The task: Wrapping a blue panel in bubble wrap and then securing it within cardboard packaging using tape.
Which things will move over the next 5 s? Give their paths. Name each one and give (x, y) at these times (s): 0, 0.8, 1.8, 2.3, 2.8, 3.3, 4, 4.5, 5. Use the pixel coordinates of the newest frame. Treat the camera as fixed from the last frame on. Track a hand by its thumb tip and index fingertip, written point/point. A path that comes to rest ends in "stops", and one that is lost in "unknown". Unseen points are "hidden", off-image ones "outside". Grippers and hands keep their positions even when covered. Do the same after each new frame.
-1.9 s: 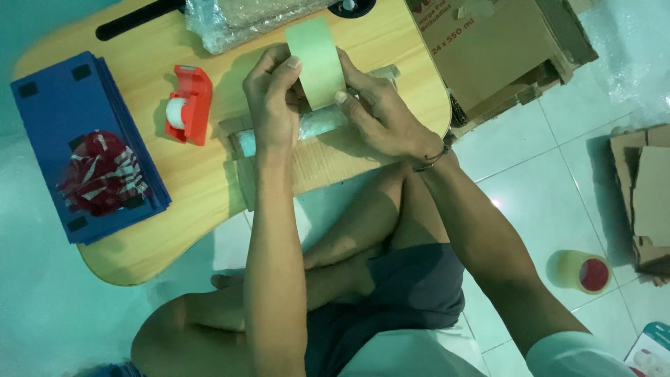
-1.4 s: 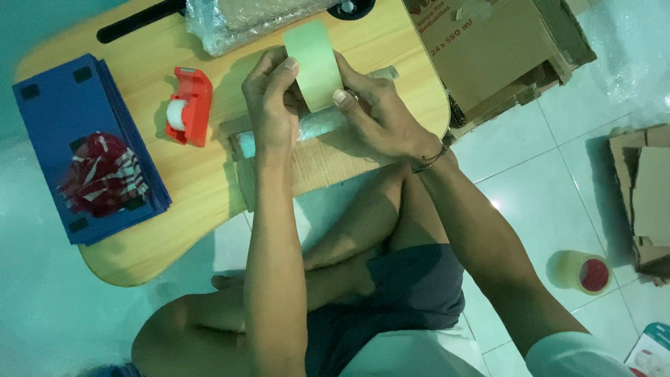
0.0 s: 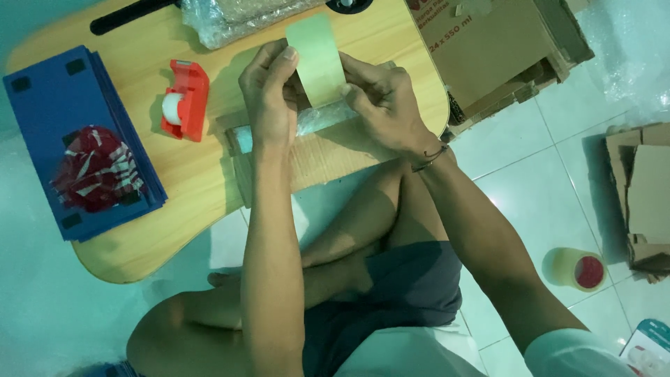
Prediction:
right hand: (350, 95)/(334, 52) (355, 100)/(333, 56) (342, 88)/(333, 61) (340, 81)/(335, 65) (367, 71)/(342, 68) (344, 84)/(328, 69) (351, 66)/(349, 63) (342, 53)/(348, 55) (335, 97)/(324, 55)

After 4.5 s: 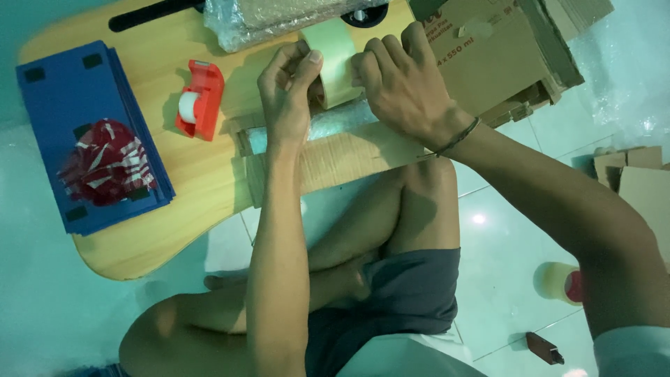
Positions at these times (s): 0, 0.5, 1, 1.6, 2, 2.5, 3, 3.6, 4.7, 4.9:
left hand: (316, 59)/(317, 54) (310, 57)/(314, 48) (312, 61)/(314, 51) (325, 66)/(323, 57) (348, 100)/(324, 50) (351, 96)/(327, 51) (348, 94)/(327, 54) (351, 91)/(326, 55) (349, 90)/(326, 53) (353, 95)/(327, 58)
right hand: (358, 60)/(364, 62) (349, 101)/(343, 60) (361, 76)/(355, 70) (361, 73)/(355, 66) (380, 70)/(343, 32) (373, 62)/(361, 57) (376, 73)/(356, 66) (364, 50)/(357, 39) (367, 73)/(366, 54) (372, 67)/(365, 45)

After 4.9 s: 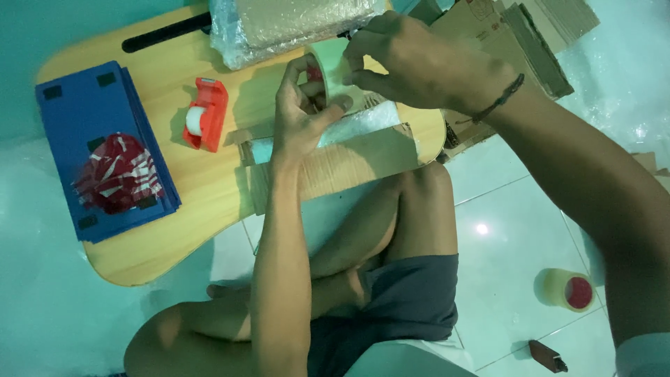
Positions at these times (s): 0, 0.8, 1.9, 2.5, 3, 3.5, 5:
wide roll of clear packing tape with red core: (335, 75) (350, 59) (382, 154) (351, 180) (312, 179) (363, 181) (295, 102)
left hand: (348, 105)/(324, 72) (342, 103)/(336, 67) (286, 77)/(311, 52) (280, 69)/(318, 55) (265, 59)/(311, 52) (282, 62)/(316, 56) (265, 82)/(288, 80)
right hand: (365, 78)/(357, 59) outside/(400, 6) (383, 101)/(386, 92) (375, 115)/(380, 109) (336, 106)/(336, 104) (401, 110)/(403, 106) (353, 27)/(354, 5)

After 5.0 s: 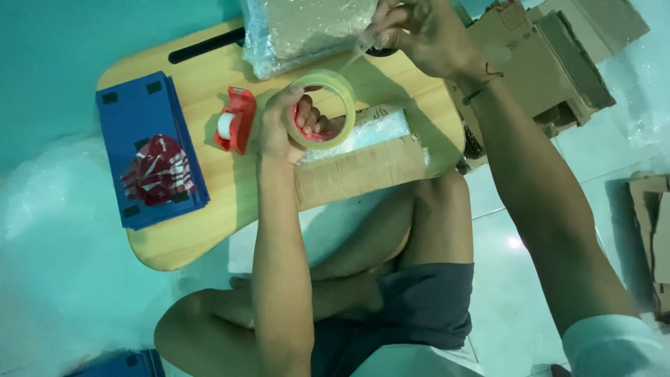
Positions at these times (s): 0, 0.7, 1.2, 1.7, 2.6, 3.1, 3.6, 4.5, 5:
wide roll of clear packing tape with red core: (319, 109) (307, 98) (303, 125) (324, 164) (325, 143) (334, 146) (344, 160) (358, 208) (360, 219)
left hand: (293, 90)/(314, 89) (277, 77)/(303, 76) (333, 98)/(298, 111) (373, 169)/(317, 158) (339, 126)/(306, 127) (359, 142)/(327, 137) (370, 183)/(316, 155) (378, 231)/(340, 211) (375, 247)/(341, 230)
right hand: (375, 40)/(377, 21) (350, 160)/(355, 98) (337, 169)/(350, 116) (358, 139)/(347, 115) (355, 145)/(341, 119) (345, 152)/(336, 123) (353, 143)/(328, 116) (346, 138)/(323, 120) (350, 136)/(325, 120)

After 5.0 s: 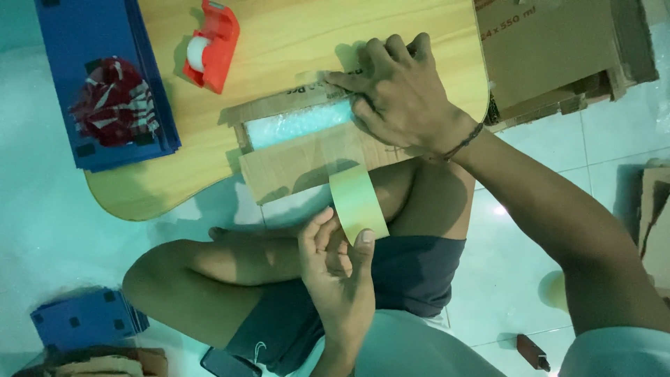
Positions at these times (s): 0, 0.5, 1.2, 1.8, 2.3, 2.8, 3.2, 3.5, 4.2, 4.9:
wide roll of clear packing tape with red core: (358, 204) (358, 209) (352, 196) (353, 193) (354, 189) (356, 192) (348, 191) (349, 194) (353, 233) (373, 249)
folded cardboard package with bubble-wrapped panel: (330, 132) (330, 132) (330, 132) (330, 132) (340, 129) (352, 135) (351, 131) (355, 132) (366, 169) (384, 174)
left hand: (371, 242)/(334, 211) (373, 238)/(339, 211) (348, 191)/(339, 175) (353, 184)/(348, 170) (355, 182)/(346, 165) (359, 187)/(347, 170) (352, 186)/(341, 174) (353, 188)/(343, 173) (366, 229)/(338, 207) (397, 247)/(366, 227)
right hand: (360, 97)/(332, 69) (340, 103)/(333, 67) (338, 102)/(334, 63) (320, 86)/(341, 77) (313, 86)/(327, 80) (330, 99)/(350, 93) (338, 124)/(362, 99) (347, 108)/(369, 101) (373, 125)/(369, 114) (423, 245)/(369, 121)

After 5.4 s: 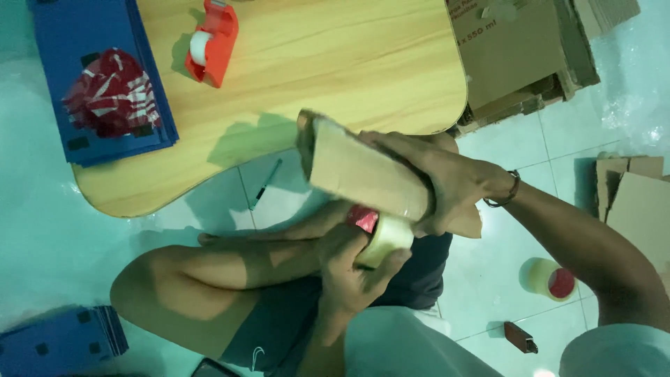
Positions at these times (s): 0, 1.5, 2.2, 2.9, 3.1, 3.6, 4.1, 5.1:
wide roll of clear packing tape with red core: (379, 237) (321, 201) (304, 206) (301, 231) (301, 232) (309, 272) (327, 286) (347, 232)
folded cardboard package with bubble-wrapped panel: (385, 178) (350, 277) (352, 280) (376, 202) (381, 205) (409, 317) (464, 319) (363, 171)
left hand: (407, 252)/(379, 253) (348, 249)/(327, 264) (339, 230)/(315, 250) (357, 250)/(304, 260) (342, 252)/(303, 268) (305, 298)/(304, 301) outside/(320, 366) (378, 258)/(347, 248)
right hand: (427, 233)/(366, 139) (420, 320)/(349, 216) (418, 317)/(352, 213) (388, 242)/(376, 223) (401, 253)/(392, 220) (451, 341)/(408, 322) (424, 234)/(414, 216) (393, 255)/(363, 143)

